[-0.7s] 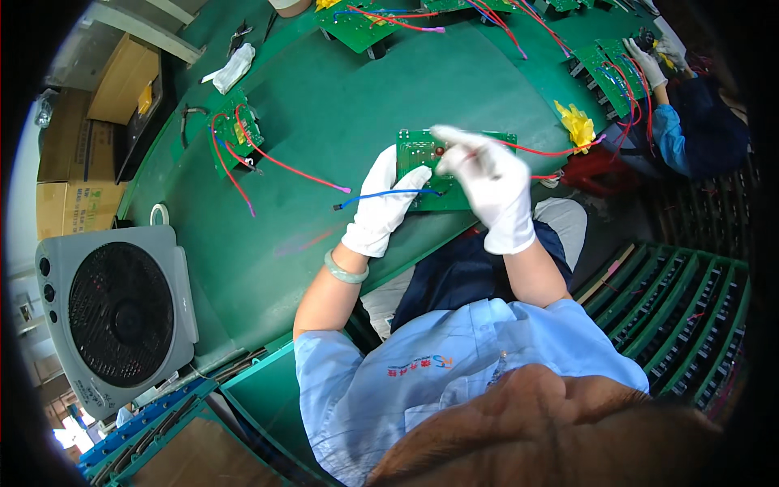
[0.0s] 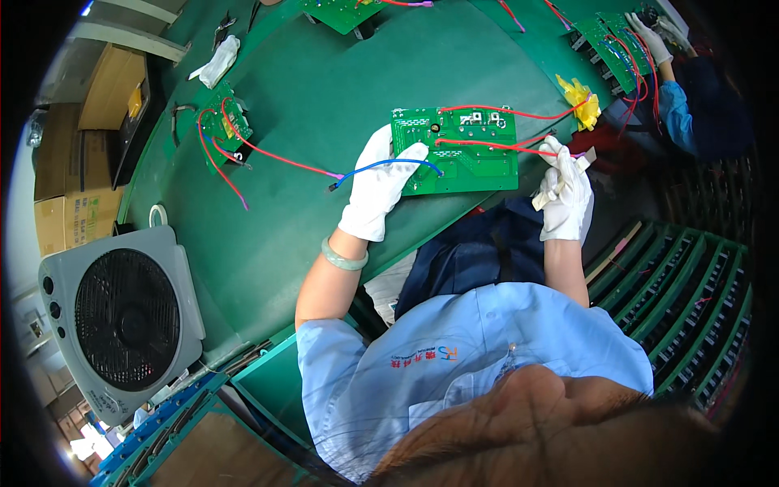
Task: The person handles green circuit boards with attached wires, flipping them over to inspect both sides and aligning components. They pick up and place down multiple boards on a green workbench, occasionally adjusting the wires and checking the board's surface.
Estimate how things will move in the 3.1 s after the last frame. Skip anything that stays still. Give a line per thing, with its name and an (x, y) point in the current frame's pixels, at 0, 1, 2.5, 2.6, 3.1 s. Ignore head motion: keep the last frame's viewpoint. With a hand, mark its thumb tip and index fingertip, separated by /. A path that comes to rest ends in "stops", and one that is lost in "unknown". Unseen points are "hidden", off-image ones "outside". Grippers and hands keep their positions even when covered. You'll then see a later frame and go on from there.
small metal blade tool with wrapped handle: (568, 174) (543, 119) (542, 170) stops
left hand: (425, 150)/(411, 123) (395, 135)/(397, 122) (396, 145)/(354, 96) (400, 148)/(359, 95) (402, 156)/(424, 129)
right hand: (566, 148)/(548, 144) (495, 97)/(497, 76) (536, 143)/(519, 136) (537, 142)/(520, 134) (545, 140)/(523, 131)

